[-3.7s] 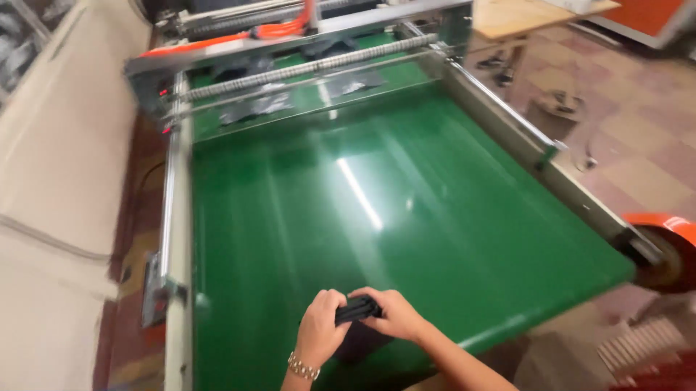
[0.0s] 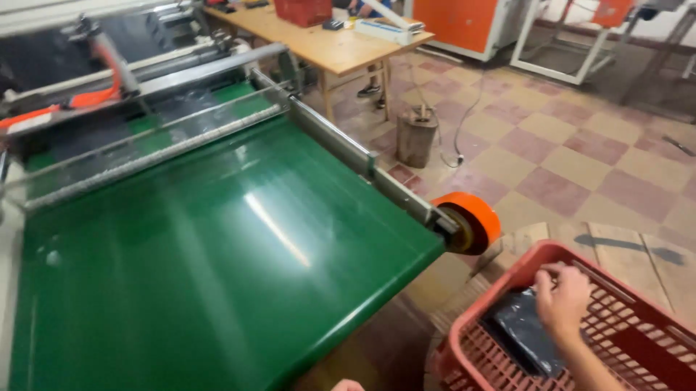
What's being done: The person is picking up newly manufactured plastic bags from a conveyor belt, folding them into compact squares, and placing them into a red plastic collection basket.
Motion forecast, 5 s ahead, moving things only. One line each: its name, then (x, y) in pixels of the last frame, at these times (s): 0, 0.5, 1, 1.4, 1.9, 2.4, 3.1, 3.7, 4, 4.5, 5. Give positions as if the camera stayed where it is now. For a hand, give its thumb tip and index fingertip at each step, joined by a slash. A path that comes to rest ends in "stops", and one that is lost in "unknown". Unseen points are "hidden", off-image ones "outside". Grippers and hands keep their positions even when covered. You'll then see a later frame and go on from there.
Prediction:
black plastic bag: hidden outside outside outside outside (16, 345) (26, 338) (14, 334) outside (96, 309) (106, 304)
right hand: (536, 276)/(538, 272) (259, 288)/(262, 284) (181, 376)/(186, 355) (190, 337)/(205, 326) (179, 359)/(197, 336) (180, 332)/(203, 341) (193, 344)/(202, 348) (187, 357)/(201, 325) (218, 349)/(214, 356) (173, 266)/(185, 263) (188, 268)/(196, 260)

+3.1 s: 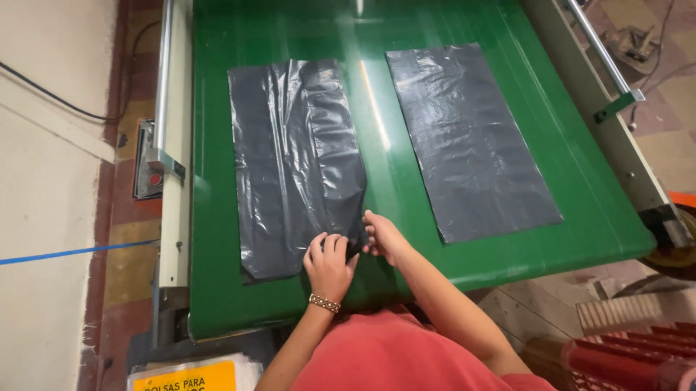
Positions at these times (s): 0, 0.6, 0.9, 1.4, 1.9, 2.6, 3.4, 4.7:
black plastic bag: (297, 168) (308, 167) (323, 186) (318, 153) (313, 150) (307, 150) (312, 180) (341, 207)
left hand: (355, 257)/(345, 242) (282, 272)/(286, 257) (291, 288)/(290, 284) (268, 120)/(259, 116) (257, 121)/(255, 112) (252, 140)/(284, 148) (308, 182)/(292, 161) (308, 200)/(305, 211)
right hand: (364, 217)/(362, 221) (373, 234)/(386, 207) (423, 252)/(407, 252) (364, 126)/(368, 126) (361, 130)/(367, 124) (343, 130)/(342, 116) (318, 196)/(323, 176) (359, 220)/(353, 216)

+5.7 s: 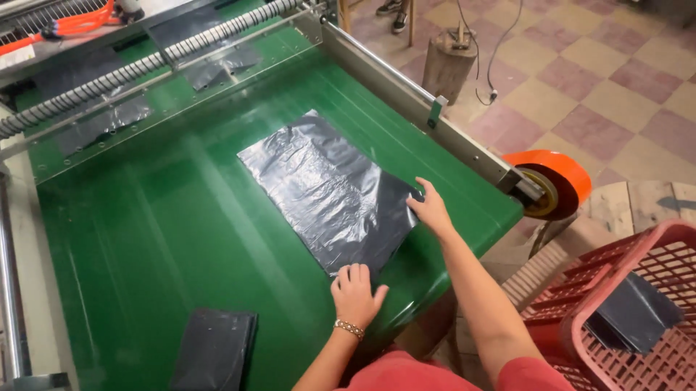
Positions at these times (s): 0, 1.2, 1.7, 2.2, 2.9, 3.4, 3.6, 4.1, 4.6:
black plastic bag: (329, 198) (350, 249) (349, 252) (340, 253) (344, 268) (349, 267) (347, 268) (359, 281) (370, 264)
left hand: (383, 290)/(363, 273) (276, 227)/(272, 228) (278, 224)/(267, 225) (280, 239)/(310, 238) (279, 275)/(275, 270) (340, 280)/(319, 256) (326, 310)/(308, 280) (347, 294)/(350, 299) (336, 261)/(328, 268)
right hand: (409, 202)/(417, 184) (366, 189)/(369, 186) (351, 191)/(355, 173) (351, 198)/(348, 192) (393, 266)/(387, 262) (335, 271)/(335, 237) (362, 253)/(365, 220) (360, 324)/(353, 318) (379, 267)/(377, 264)

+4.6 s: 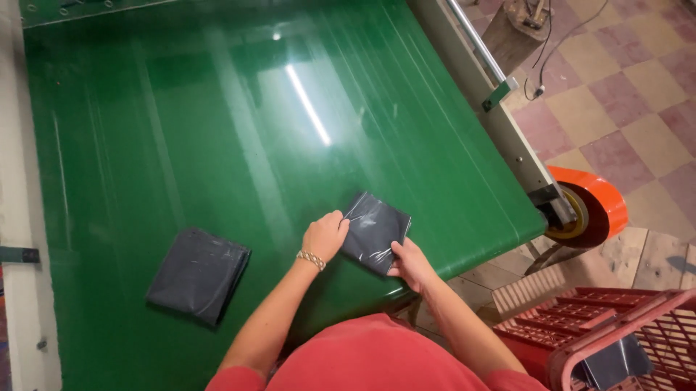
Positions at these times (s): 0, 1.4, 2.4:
black plastic bag: (199, 276) (213, 265) (217, 289)
black plastic bag: (374, 231) (190, 275) (208, 298)
left hand: (349, 223)/(339, 228) (159, 262)/(150, 265) (214, 272)/(204, 264)
right hand: (390, 242)/(388, 238) (211, 260)/(204, 242) (210, 305)/(214, 258)

